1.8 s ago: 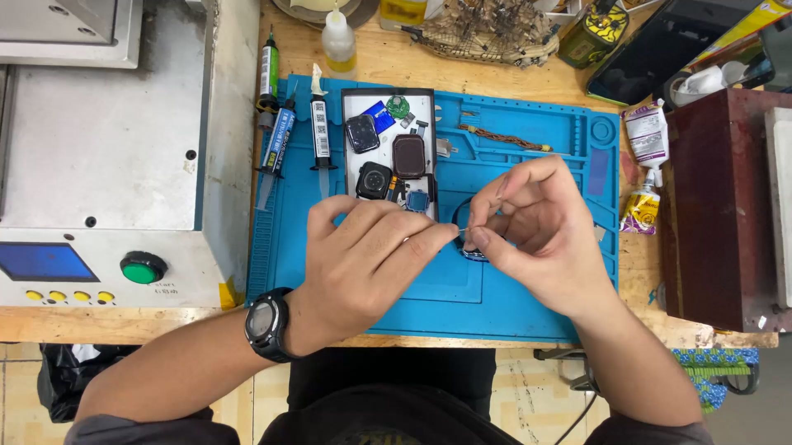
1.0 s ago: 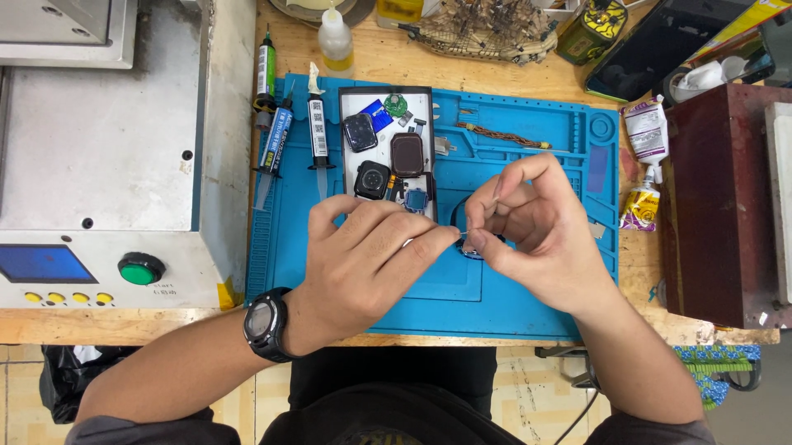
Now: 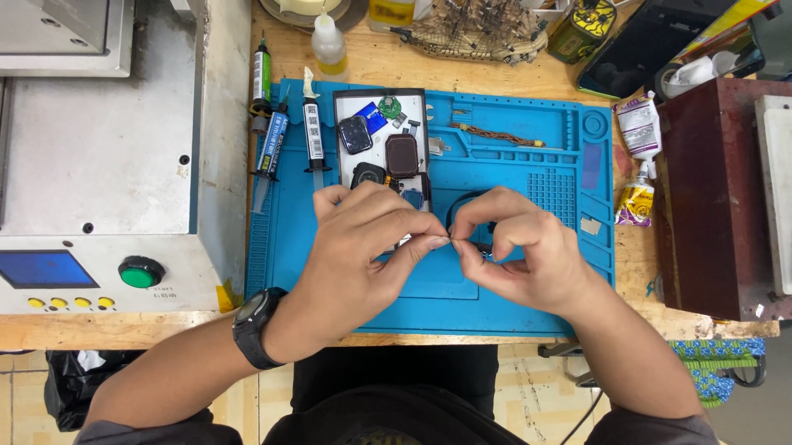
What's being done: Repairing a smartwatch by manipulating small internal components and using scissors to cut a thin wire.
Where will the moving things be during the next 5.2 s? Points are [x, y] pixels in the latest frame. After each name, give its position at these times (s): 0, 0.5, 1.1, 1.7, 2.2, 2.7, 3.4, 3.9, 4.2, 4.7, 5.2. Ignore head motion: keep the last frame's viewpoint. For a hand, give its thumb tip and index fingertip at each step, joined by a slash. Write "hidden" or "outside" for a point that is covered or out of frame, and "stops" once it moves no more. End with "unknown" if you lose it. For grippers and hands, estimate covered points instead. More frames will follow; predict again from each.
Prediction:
thin metal wire: [449, 239] [455, 224] [455, 224] [459, 232] [464, 234] [460, 229] [457, 245] [477, 236] [472, 248] [461, 235] [470, 231]
left hand: [442, 236]/[444, 242] [439, 213]/[451, 211] [437, 216]/[445, 220] [449, 237]/[454, 226] [451, 241]/[460, 229] [453, 236]/[453, 226] [448, 254]/[447, 255] [462, 247]/[474, 227] [458, 249]/[464, 247] [457, 237]/[451, 236] [451, 227]/[459, 217]
right hand: [458, 247]/[510, 259] [458, 220]/[499, 189] [462, 226]/[488, 189] [459, 237]/[452, 230] [470, 235]/[471, 241] [467, 225]/[463, 227] [475, 245]/[463, 255] [479, 240]/[483, 247] [472, 252]/[477, 259] [469, 239]/[466, 243] [476, 229]/[478, 240]

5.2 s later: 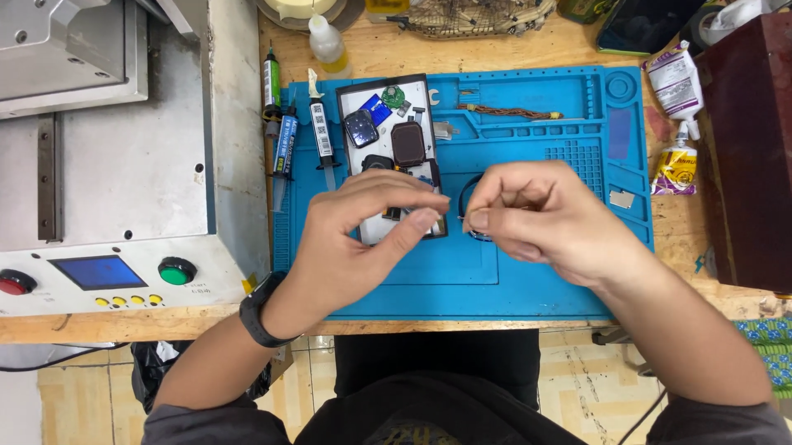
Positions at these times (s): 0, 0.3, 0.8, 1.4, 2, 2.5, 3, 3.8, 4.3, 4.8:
thin metal wire: [463, 219] [463, 221] [461, 226] [461, 229] [453, 226] [452, 222] [451, 223] [452, 223] [445, 224] [460, 188]
left hand: [433, 217]/[444, 206] [443, 211]/[444, 204] [451, 220]/[459, 199] [451, 220]/[449, 234] [436, 215]/[435, 228] [451, 233]/[445, 224] [446, 224]/[438, 210] [433, 217]/[441, 221] [442, 229]/[430, 231] [423, 185]/[437, 170]
right hand: [468, 217]/[472, 227] [471, 220]/[474, 231] [466, 225]/[471, 235] [463, 229]/[475, 242] [456, 230]/[468, 241] [458, 227]/[462, 236] [461, 224]/[460, 231] [462, 226]/[459, 230] [454, 235]/[451, 221] [471, 196]/[462, 207]

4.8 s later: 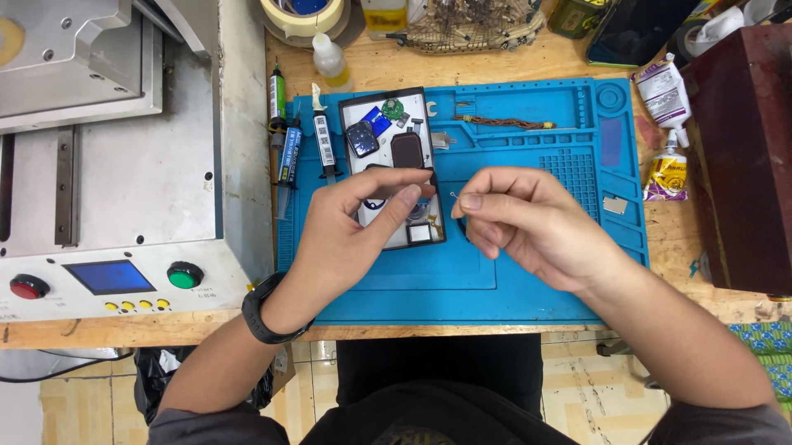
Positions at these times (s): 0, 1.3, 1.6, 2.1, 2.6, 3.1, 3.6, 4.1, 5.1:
thin metal wire: [454, 195] [446, 222] [437, 211] [444, 223] [437, 220] [428, 224] [429, 221] [431, 214] [445, 230]
left hand: [418, 192]/[432, 178] [440, 225]/[439, 216] [423, 211]/[425, 204] [436, 230]/[438, 219] [423, 220]/[426, 213] [421, 212]/[426, 210] [418, 209]/[427, 209] [422, 214]/[431, 201] [440, 242]/[453, 237]
right hand: [465, 203]/[456, 213] [449, 225]/[448, 232] [448, 215]/[443, 221] [448, 224]/[447, 237] [446, 232]/[439, 232] [436, 238]/[430, 238] [438, 234]/[430, 232] [442, 228]/[434, 225] [456, 224]/[447, 219]

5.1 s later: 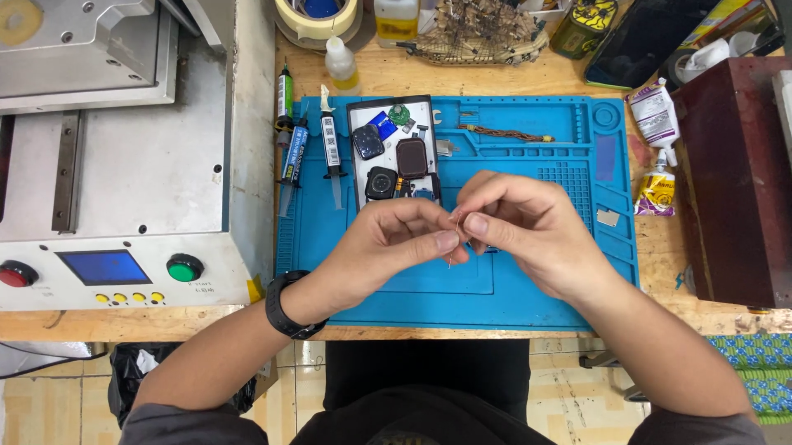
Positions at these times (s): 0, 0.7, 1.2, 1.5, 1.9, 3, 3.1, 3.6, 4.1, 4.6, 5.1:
thin metal wire: [457, 229] [446, 198] [424, 168] hidden hidden hidden hidden [419, 165] stops
model sailing ship: [479, 36] [479, 36] [479, 36] [479, 36] [479, 36] [493, 96] [505, 89] [512, 104] [522, 106] [513, 112] [513, 114]
left hand: [453, 240]/[463, 236] [438, 209]/[443, 200] [417, 177]/[423, 169] [418, 182]/[424, 176] [420, 187]/[427, 176] [393, 170]/[399, 163] [394, 173]/[402, 168] [413, 177]/[416, 171] [415, 179]/[421, 168] [408, 175]/[413, 170] [413, 178]/[417, 176]
right hand: [468, 223]/[459, 218] [459, 197]/[447, 178] [506, 147]/[507, 129] [520, 100]/[569, 54] [488, 74]/[550, 17] [543, 137]/[574, 103] [546, 138]/[595, 110] [547, 147]/[602, 104] [557, 146]/[610, 101] [551, 151]/[603, 102] [554, 150]/[600, 101]

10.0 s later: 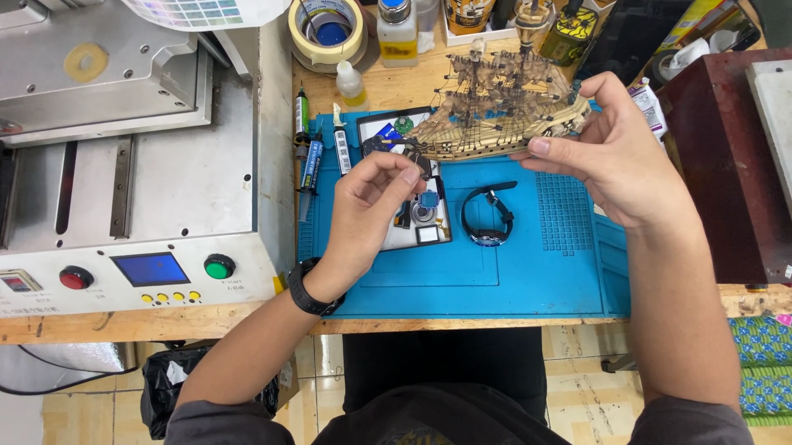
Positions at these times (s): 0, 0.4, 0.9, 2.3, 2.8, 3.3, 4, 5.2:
thin metal wire: [415, 161] [411, 155] [410, 155] [409, 157] [411, 159] [411, 162] [416, 181] [425, 190]
model sailing ship: [501, 112] [492, 114] [495, 112] [499, 112] [501, 113] [521, 87] [466, 42] [452, 61]
left hand: [412, 174]/[418, 173] [407, 169]/[410, 165] [408, 169]/[412, 166] [408, 170]/[411, 168] [409, 172]/[412, 167] [407, 172]/[413, 167] [408, 190]/[417, 188] [417, 198]/[425, 199]
right hand: [540, 146]/[582, 100] [532, 151]/[569, 106] [533, 147]/[572, 106] [536, 148]/[579, 101] [536, 149]/[584, 97] [549, 128]/[593, 93] [491, 76]/[530, 31] [472, 89]/[497, 39]

